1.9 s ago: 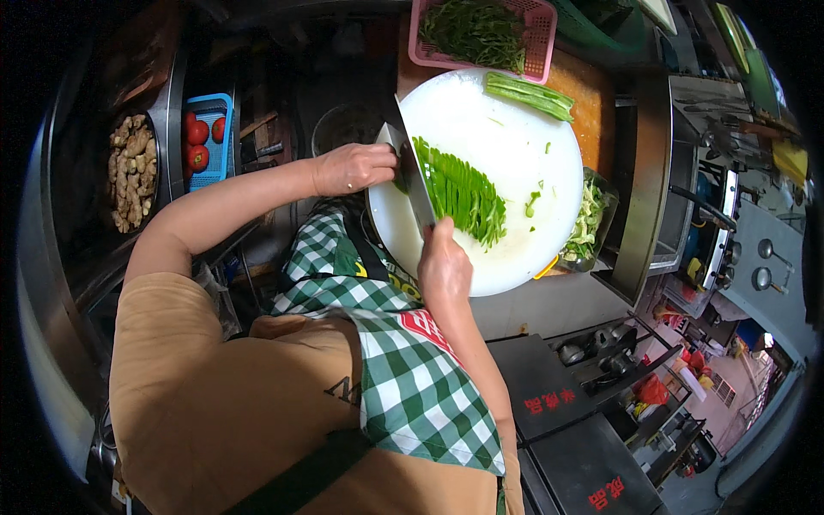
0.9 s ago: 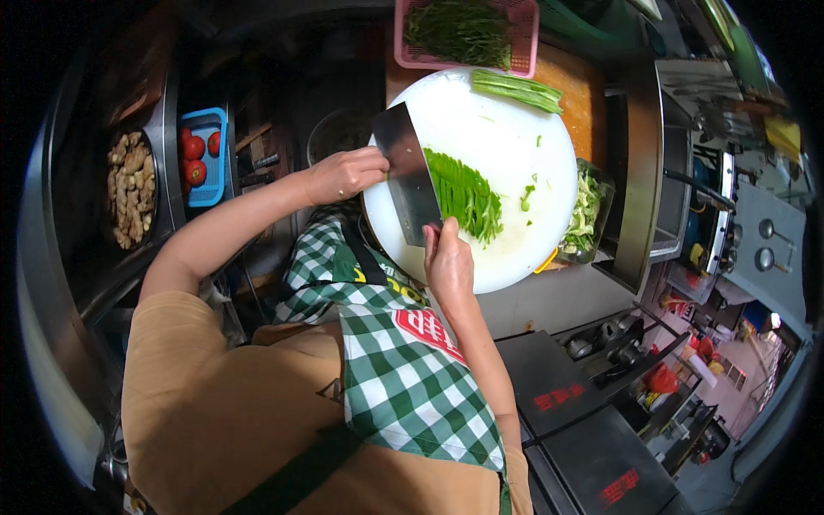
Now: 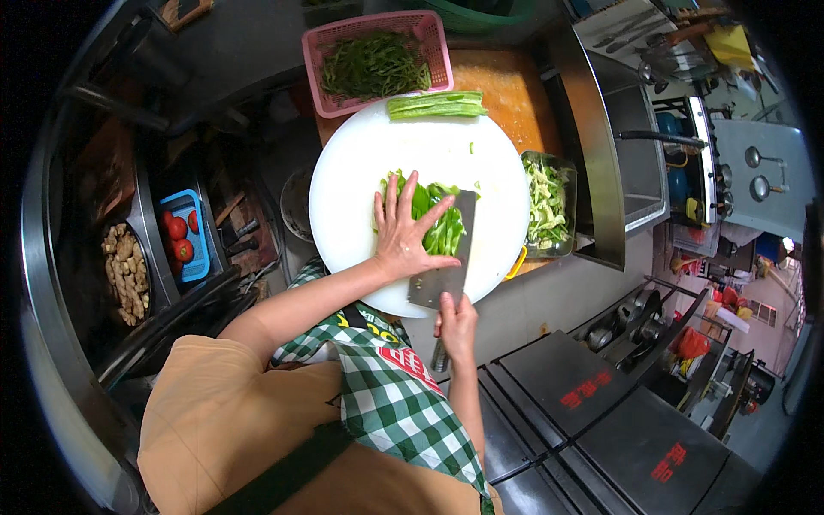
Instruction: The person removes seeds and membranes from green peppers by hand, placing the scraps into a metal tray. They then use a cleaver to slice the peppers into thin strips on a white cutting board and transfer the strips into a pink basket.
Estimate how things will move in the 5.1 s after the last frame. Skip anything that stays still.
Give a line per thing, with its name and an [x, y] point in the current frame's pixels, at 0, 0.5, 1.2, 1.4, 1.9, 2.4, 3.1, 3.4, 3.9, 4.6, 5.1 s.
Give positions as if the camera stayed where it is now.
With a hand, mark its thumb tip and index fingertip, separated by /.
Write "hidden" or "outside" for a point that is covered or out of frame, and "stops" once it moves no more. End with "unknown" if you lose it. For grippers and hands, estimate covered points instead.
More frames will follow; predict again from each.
steel cleaver: [445, 255] [434, 199] [472, 280] [402, 294] [476, 233] [452, 219] [428, 208] [428, 210] [428, 209] [427, 212] [423, 212]
pile of green pepper strips: [426, 216] [438, 147] hidden hidden hidden hidden hidden hidden hidden hidden hidden
stack of seeded green pepper pieces: [436, 106] [436, 106] [436, 106] [453, 128] [410, 219] [405, 227] [417, 229] stops
left hand: [455, 263]/[454, 200] [462, 188]/[467, 157] [437, 131]/[442, 100] [437, 146]/[438, 119] [408, 239]/[427, 208] [401, 236]/[415, 228] [399, 232]/[398, 228] [405, 235]/[408, 230] [400, 231]/[397, 228] [399, 235]/[402, 230] [387, 229]/[396, 226]
right hand: [444, 295]/[441, 302] [439, 238]/[439, 250] [468, 332]/[469, 335] [439, 336]/[449, 337] [477, 278]/[479, 286] [469, 276]/[479, 282] [461, 266]/[466, 266] [460, 268]/[464, 267] [451, 267]/[465, 272] [448, 266]/[462, 271] [443, 267]/[457, 273]

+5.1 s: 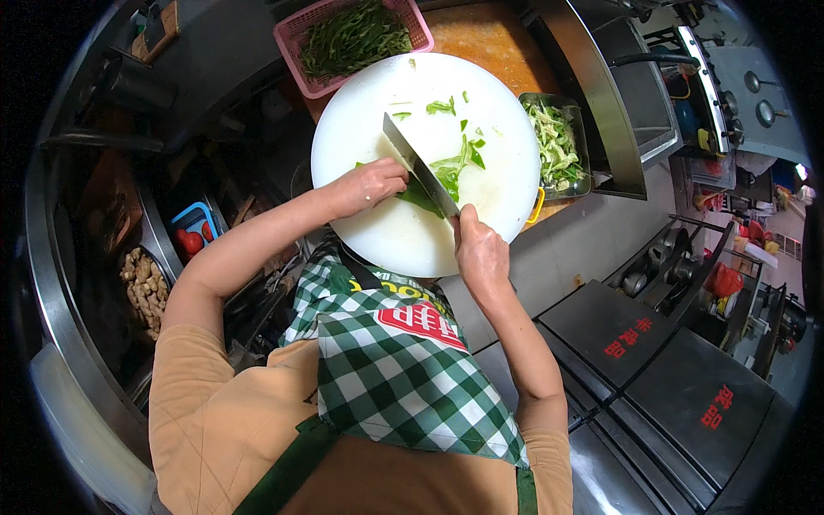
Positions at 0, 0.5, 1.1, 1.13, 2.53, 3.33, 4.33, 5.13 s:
steel cleaver: [424, 170] [417, 172] [405, 165] [407, 164] [382, 156] [376, 158] [370, 166] [427, 154]
left hand: [392, 194]/[401, 189] [395, 193]/[393, 189] [389, 193]/[388, 188] [388, 193]/[388, 188] [371, 196]/[371, 190] [368, 194]/[369, 191] [358, 196]/[360, 190] [359, 190]/[362, 183]
right hand: [455, 221]/[470, 225] [453, 223]/[466, 226] [441, 214]/[455, 217] [442, 212]/[456, 215] [422, 209]/[435, 210] [416, 210]/[431, 211] [409, 210]/[423, 211] [468, 207]/[483, 210]

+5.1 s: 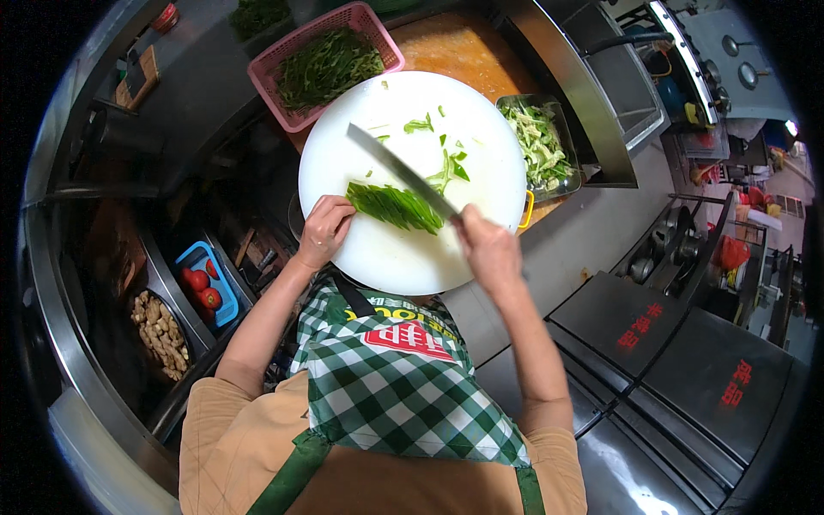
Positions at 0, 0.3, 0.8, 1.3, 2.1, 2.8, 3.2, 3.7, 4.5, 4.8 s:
steel cleaver: [407, 175] [437, 152] [441, 169] [477, 199] [462, 210] [454, 168] [485, 222] [397, 218] [469, 195] [483, 212]
stack of seeded green pepper pieces: [395, 207] [395, 207] [395, 207] [395, 207] [395, 207] [395, 207] [395, 207] [379, 184] hidden hidden
left hand: [348, 218]/[350, 211] [348, 216]/[348, 210] [346, 220]/[343, 213] [401, 191]/[409, 182] [421, 179]/[431, 174] [407, 199]/[420, 171] [409, 239]/[387, 170] [422, 212]/[409, 172] [314, 85]/[315, 79] outside
right hand: [453, 222]/[468, 223] [490, 187]/[505, 189] [472, 219]/[482, 224] [486, 254]/[492, 263] [475, 261]/[485, 269] [475, 234]/[474, 214] [489, 265]/[486, 273] [411, 256]/[413, 266] [478, 238]/[471, 252] [485, 254]/[475, 268]

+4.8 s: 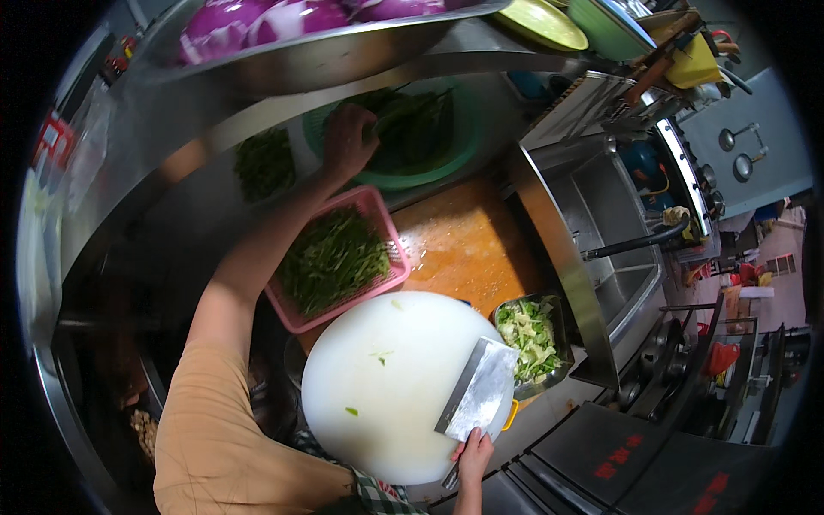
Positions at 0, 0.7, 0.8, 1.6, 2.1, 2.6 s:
slim curved green pepper: hidden hidden hidden [445, 252] [393, 350] [393, 350]
large whole green pepper: hidden hidden hidden [441, 297] [393, 392] [393, 392]
left hand: [375, 140]/[372, 124] [434, 133]/[413, 122] [441, 141]/[421, 126] [409, 314]/[440, 273] [446, 269]/[446, 249] [374, 145]/[365, 133]
right hand: [477, 430]/[467, 440] [463, 437]/[456, 441] [462, 438]/[455, 443] [471, 429]/[463, 434] [472, 428]/[462, 435] [466, 431]/[456, 439]

